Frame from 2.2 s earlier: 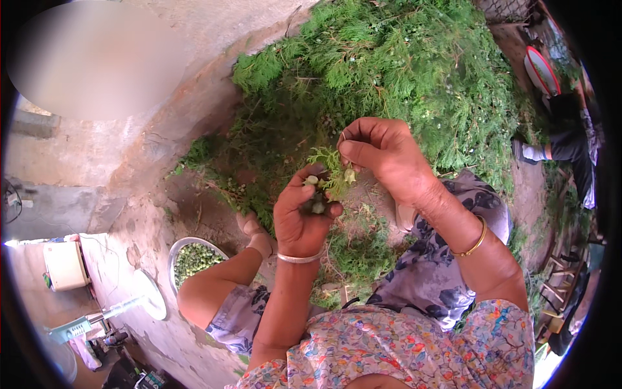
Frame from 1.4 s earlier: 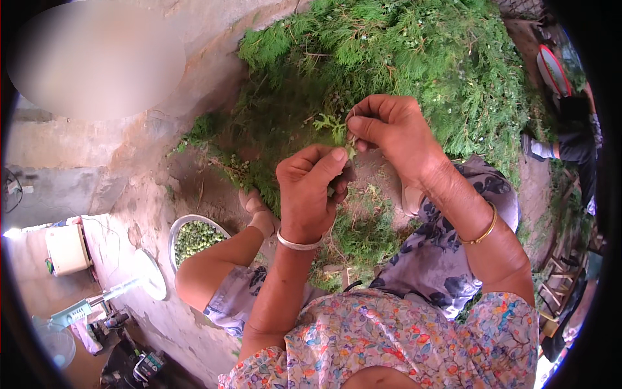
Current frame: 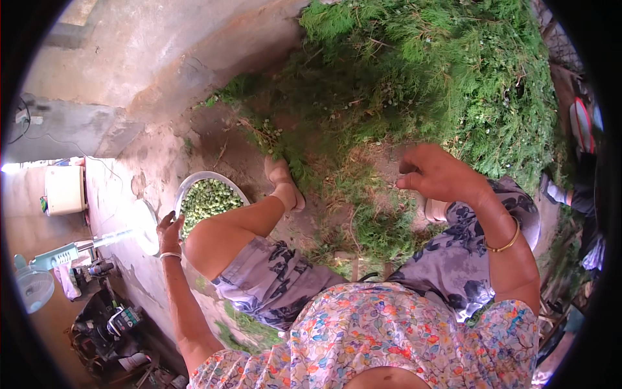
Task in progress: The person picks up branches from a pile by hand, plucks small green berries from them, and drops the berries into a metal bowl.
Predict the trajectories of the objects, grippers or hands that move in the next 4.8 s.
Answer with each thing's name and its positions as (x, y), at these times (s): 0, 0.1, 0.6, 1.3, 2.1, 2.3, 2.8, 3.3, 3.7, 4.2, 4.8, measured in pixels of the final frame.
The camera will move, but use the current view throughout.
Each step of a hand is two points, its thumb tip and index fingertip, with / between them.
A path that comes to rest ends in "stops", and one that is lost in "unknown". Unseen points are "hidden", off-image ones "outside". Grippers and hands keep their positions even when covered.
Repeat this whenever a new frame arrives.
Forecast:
leafy cypress branch: (272, 136) (272, 136) (272, 136) (255, 147) (286, 85) (276, 74) (329, 71) (358, 65) (386, 53) (372, 63) (352, 76)
left hand: (180, 216)/(172, 211) (182, 220)/(176, 215) (182, 201)/(174, 186) (299, 165)/(296, 160) (195, 35)/(219, 35) (228, 52)/(230, 48) (234, 26)/(270, 4) unknown
right hand: (403, 178)/(412, 174) (403, 181)/(412, 173) (417, 172)/(423, 160) (411, 178)/(420, 167) (375, 139)/(371, 124) (375, 121)/(370, 107) (379, 97)/(383, 57) (364, 88)/(357, 83) (389, 96)/(373, 74) (384, 98)/(375, 95) (380, 111)/(373, 105)

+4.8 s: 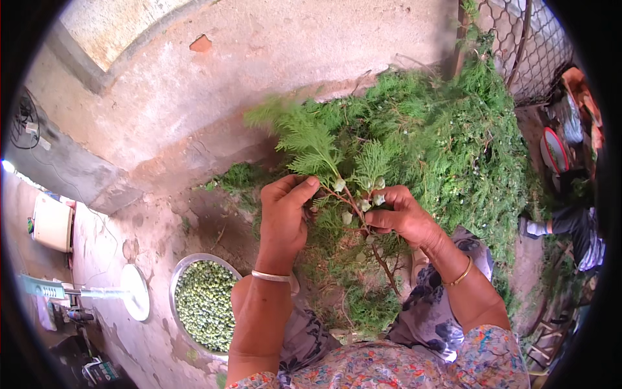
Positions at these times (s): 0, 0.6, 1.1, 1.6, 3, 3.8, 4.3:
leafy cypress branch: (345, 190) (340, 187) (338, 189) (328, 189) (363, 191) stops
handful of green berries: hidden hidden hidden hidden (239, 177) (324, 197) hidden
left hand: (313, 179)/(317, 175) (306, 175)/(308, 176) (297, 171)/(303, 172) (289, 176)/(300, 174) (229, 162)/(244, 164) (326, 176)/(339, 184) (368, 216)/(365, 210)
right hand: (365, 217)/(361, 213) (362, 210)/(358, 206) (360, 214)/(368, 193) (358, 214)/(359, 195) (392, 216)/(389, 209) (381, 220)/(379, 212) (383, 217)/(379, 207)

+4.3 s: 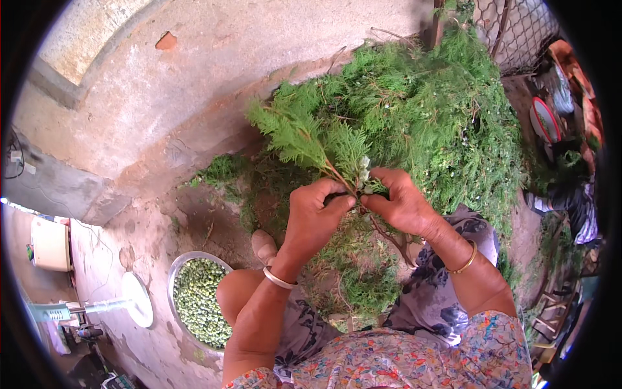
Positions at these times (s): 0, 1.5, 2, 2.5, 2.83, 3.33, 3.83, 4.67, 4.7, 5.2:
leafy cypress branch: (338, 175) (386, 156) (373, 159) (389, 143) (368, 157) (352, 172) (355, 173) (349, 170) (346, 171) (339, 172)
handful of green berries: hidden hidden hidden (336, 222) (335, 200) hidden hidden hidden hidden hidden
left hand: (349, 198)/(346, 191) (310, 182)/(322, 186) (355, 195)/(356, 197) (339, 221)/(348, 219) (357, 203)/(354, 198) (354, 196)/(351, 195) (355, 194)/(354, 195) (362, 198)/(359, 204) (362, 199)/(358, 205) (359, 202)/(360, 206)
right hand: (366, 197)/(361, 187) (383, 160)/(395, 167) (372, 173)/(381, 170) (384, 148)/(390, 149) (370, 171)/(370, 164) (354, 206)/(365, 167) (357, 211)/(362, 190) (367, 204)/(363, 177) (366, 207)/(361, 179) (370, 212)/(363, 189)

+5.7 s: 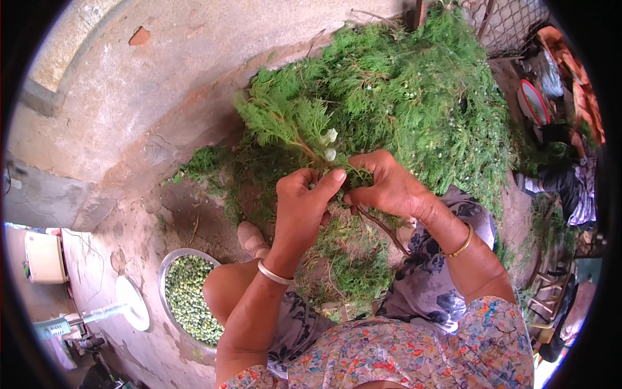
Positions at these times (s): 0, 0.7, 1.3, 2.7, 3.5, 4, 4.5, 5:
leafy cypress branch: (317, 159) (337, 153) (328, 159) (309, 157) (332, 157) (340, 167) (331, 215) (295, 272)
handful of green berries: hidden (311, 197) hidden hidden (315, 211) (175, 228) hidden hidden
left hand: (338, 174)/(334, 185) (314, 170)/(326, 169) (345, 186)/(343, 197) (318, 173)/(321, 170) (332, 182)/(336, 179) (169, 209)/(175, 202) (165, 320)/(166, 315) (241, 328)/(245, 311)
right hand: (349, 198)/(339, 178) (351, 182)/(345, 171) (352, 195)/(344, 172) (354, 204)/(341, 192) (341, 192)/(345, 167) (350, 186)/(352, 176) (353, 254)/(353, 230) (324, 316)/(319, 298)

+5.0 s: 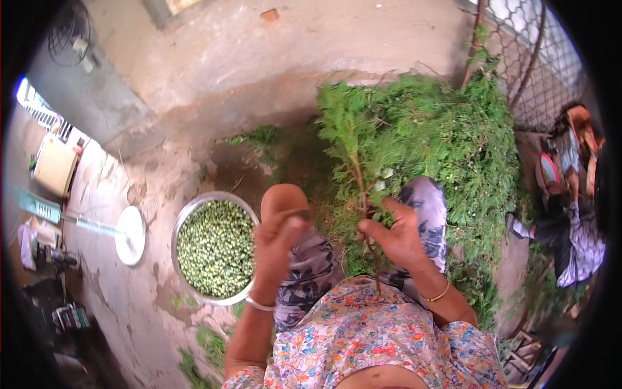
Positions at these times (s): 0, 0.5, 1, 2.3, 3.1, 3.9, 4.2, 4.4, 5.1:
leafy cypress branch: (360, 180) (353, 188) (382, 196) (378, 210) (335, 194) (364, 219) (373, 214) (380, 205) (379, 217)
handful of green berries: hidden hidden hidden hidden (414, 235) (393, 239) hidden hidden hidden
left hand: (297, 218)/(301, 211) (358, 210)/(360, 206) (369, 221)/(370, 219) (368, 240)/(365, 240) (335, 207)/(334, 206) (384, 250)/(371, 219) (374, 249)/(372, 230) (381, 244)/(379, 234) (378, 243)/(378, 231)
right hand: (367, 223)/(366, 209) (388, 225)/(382, 221) (378, 234)/(375, 226) (384, 233)/(384, 232) (415, 215)/(410, 224) (382, 239)/(381, 234) (389, 229)/(388, 232) (402, 222)/(401, 227) (389, 237)/(389, 230)

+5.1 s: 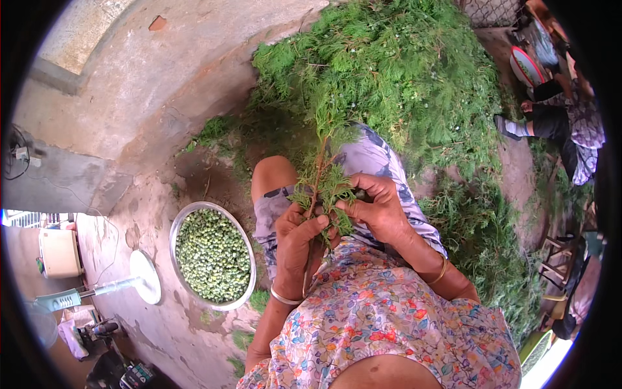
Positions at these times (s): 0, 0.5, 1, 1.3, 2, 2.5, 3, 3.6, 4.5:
leafy cypress branch: (319, 185) (311, 175) (246, 181) (231, 191) (245, 229) (233, 203) (476, 94) hidden hidden
handful of green berries: hidden (368, 181) (402, 163) (380, 155) hidden hidden hidden hidden hidden
left hand: (325, 217)/(325, 200) (321, 228)/(317, 210) (244, 235)/(259, 215) (232, 242)/(245, 228) (251, 242)/(255, 235) (255, 214)/(251, 205) (284, 203)/(282, 198) (343, 201)/(340, 194) (320, 166)/(318, 163)
right hand: (340, 203)/(338, 195) (361, 178)/(364, 176) (409, 143)/(395, 147) (381, 135)/(368, 138) (198, 229)/(203, 210) (272, 224)/(276, 229) (504, 169)/(503, 170) (495, 151)/(489, 150) (382, 49)/(387, 65)

